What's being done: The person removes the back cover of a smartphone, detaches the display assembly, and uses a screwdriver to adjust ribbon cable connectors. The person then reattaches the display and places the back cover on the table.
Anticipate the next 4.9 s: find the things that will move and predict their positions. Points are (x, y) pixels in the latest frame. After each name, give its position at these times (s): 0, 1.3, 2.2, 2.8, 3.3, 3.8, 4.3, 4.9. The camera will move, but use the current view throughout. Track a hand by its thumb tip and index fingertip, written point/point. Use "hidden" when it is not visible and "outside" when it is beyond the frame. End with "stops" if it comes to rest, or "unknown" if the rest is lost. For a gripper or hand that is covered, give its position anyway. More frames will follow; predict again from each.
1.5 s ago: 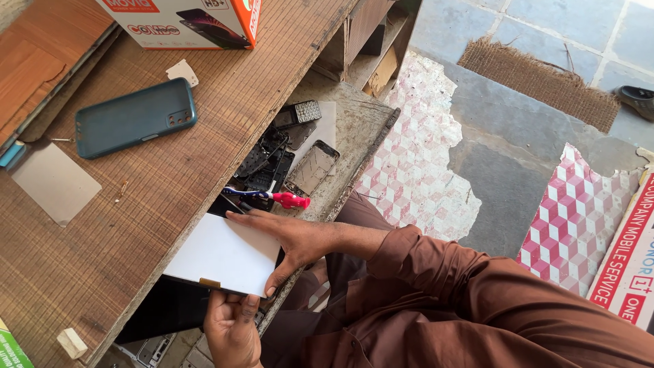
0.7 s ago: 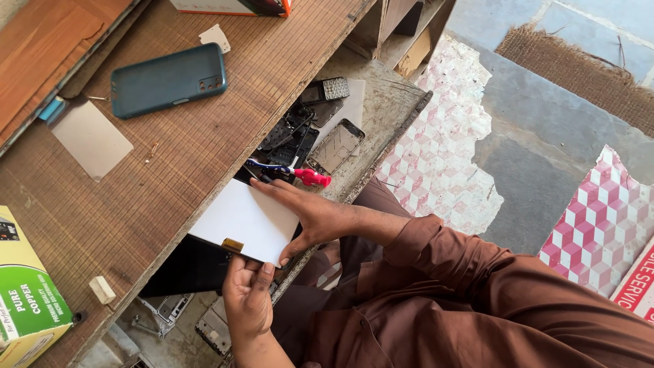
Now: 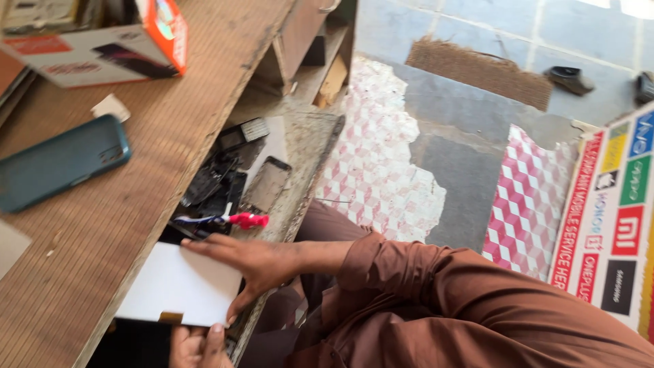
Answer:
left hand: (217, 325)/(193, 301) (216, 308)/(201, 298) (197, 315)/(178, 297) (195, 316)/(191, 299) (201, 312)/(187, 296) (202, 316)/(195, 300) (204, 319)/(191, 299) (207, 322)/(181, 301)
right hand: (233, 322)/(184, 240) (216, 290)/(180, 240) (214, 288)/(182, 240) (215, 288)/(186, 239) (215, 287)/(185, 235) (218, 293)/(187, 233) stops

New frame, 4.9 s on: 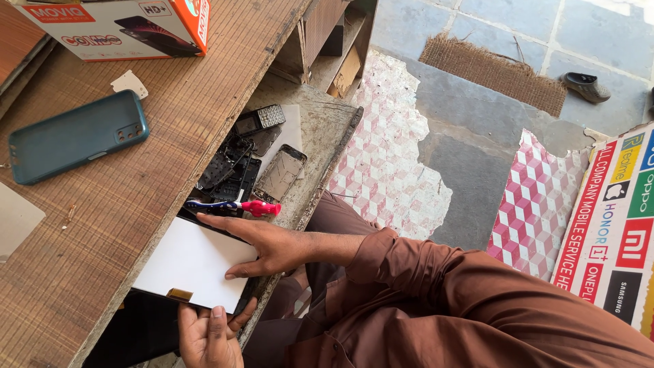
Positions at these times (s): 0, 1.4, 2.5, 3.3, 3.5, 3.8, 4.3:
tablet display assembly with cracked glass and white backing: (196, 265) (188, 267) (192, 252) (196, 210) (196, 207) (196, 246) (189, 267)
left hand: (216, 305)/(190, 283) (207, 307)/(184, 289) (320, 266)/(322, 233) (366, 269)/(388, 245) (368, 269)/(388, 242) (334, 267)/(336, 234) (232, 293)/(207, 279)

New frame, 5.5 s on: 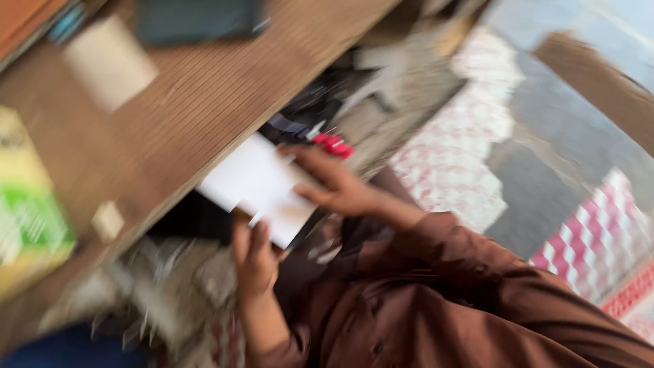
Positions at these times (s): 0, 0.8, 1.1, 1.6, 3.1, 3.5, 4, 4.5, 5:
tablet display assembly with cracked glass and white backing: (261, 188) (260, 194) (263, 203) (286, 259) (284, 276) (252, 259) (235, 237) (234, 222) (240, 223)
left hand: (261, 221)/(257, 197) (274, 217)/(266, 193) (275, 224)/(269, 201) (332, 298)/(300, 253) (266, 311)/(268, 286) (228, 290)/(236, 271) (220, 278)/(187, 252) (235, 261)/(174, 242) (242, 262)/(183, 243)
right hand: (296, 192)/(285, 150) (292, 225)/(269, 171) (303, 251)/(270, 192) (333, 317)/(289, 255) (330, 335)/(293, 273) (297, 308)/(268, 239) (291, 254)/(244, 219) (289, 235)/(235, 194) (286, 228)/(242, 189)

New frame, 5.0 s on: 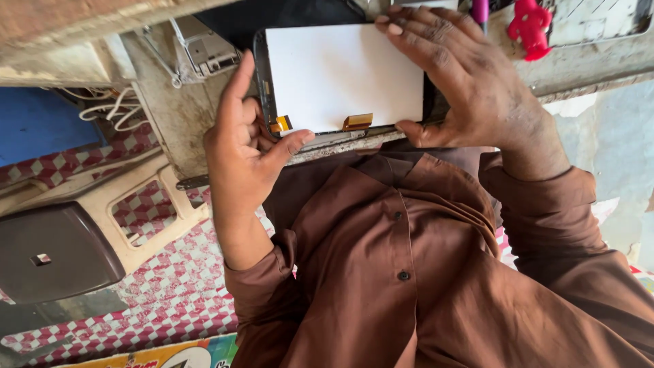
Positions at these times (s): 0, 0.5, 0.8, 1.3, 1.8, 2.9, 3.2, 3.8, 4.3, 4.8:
tablet display assembly with cracked glass and white backing: (345, 79) (354, 97) (354, 98) (350, 111) (344, 117) (349, 105) (338, 105) (330, 89) (331, 103) (331, 112)
pink and black screwdriver: (480, 10) (480, 10) (480, 10) (480, 10) (480, 10) (480, 10) (480, 10) (481, 41) (516, 140) (452, 153)
left hand: (314, 131)/(247, 58) (329, 152)/(275, 80) (330, 152)/(283, 89) (329, 158)/(280, 108) (331, 168)/(280, 120) (324, 154)/(256, 106) (327, 164)/(233, 97) (319, 156)/(228, 81) (324, 152)/(236, 85) (322, 153)/(237, 87)

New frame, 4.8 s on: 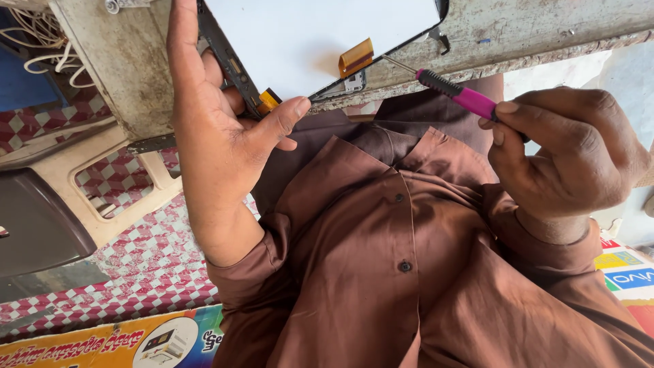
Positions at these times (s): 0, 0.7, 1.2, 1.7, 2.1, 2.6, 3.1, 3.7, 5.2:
tablet display assembly with cracked glass and white backing: (319, 36) (315, 41) (316, 47) (318, 51) (311, 52) (311, 54) (307, 64) (301, 65) (338, 115)
pink and black screwdriver: (474, 101) (464, 48) (462, 90) (451, 94) (443, 61) (439, 49) (396, 57) (464, 147) outside
left hand: (307, 95)/outside (306, 94)/(190, 13) (306, 89)/(195, 8) (302, 88)/(198, 14) (303, 86)/(223, 18) (304, 86)/(219, 17) (302, 85)/(219, 19) (298, 87)/(226, 27) (254, 147)/(229, 124)
right hand: (496, 108)/(513, 107) (443, 68)/(477, 48) (472, 100)/(508, 88) (453, 108)/(481, 91) (451, 70)/(483, 48) (443, 68)/(458, 43) (436, 72)/(455, 42) (476, 155)/(479, 120) (476, 40)/outside

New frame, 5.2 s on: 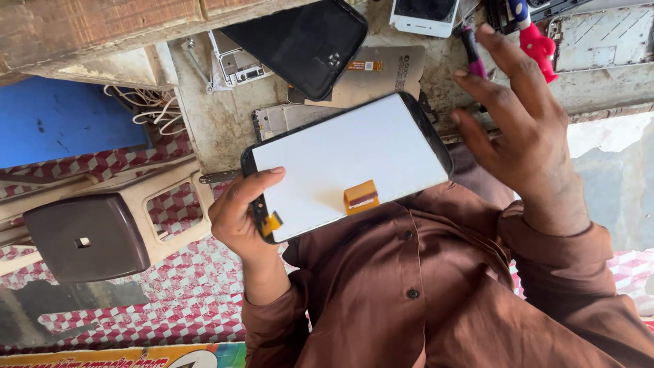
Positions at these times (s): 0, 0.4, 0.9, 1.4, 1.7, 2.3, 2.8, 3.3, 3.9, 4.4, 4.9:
tablet display assembly with cracked glass and white backing: (347, 166) (391, 147) (411, 88) (388, 103) (378, 101) (397, 99) (395, 98) (401, 90) (349, 140) (364, 135) (362, 138)
left hand: (287, 185)/(272, 168) (320, 145)/(301, 119) (311, 97)/(302, 92) (311, 108)/(315, 101) (295, 114)/(302, 115) (316, 109)/(320, 106) (321, 108)/(294, 73) (327, 103)/(311, 67) (272, 162)/(274, 164) (300, 163)/(302, 166) (323, 167)/(318, 162)
right hand: (449, 119)/(460, 79) (462, 146)/(445, 131) (489, 82)/(483, 83) (482, 76)/(477, 37) (471, 78)/(469, 40) (492, 82)/(500, 36) (489, 83)/(512, 37) (480, 99)/(483, 47) (430, 148)/(405, 152) (451, 145)/(423, 134) (397, 171)/(394, 166)

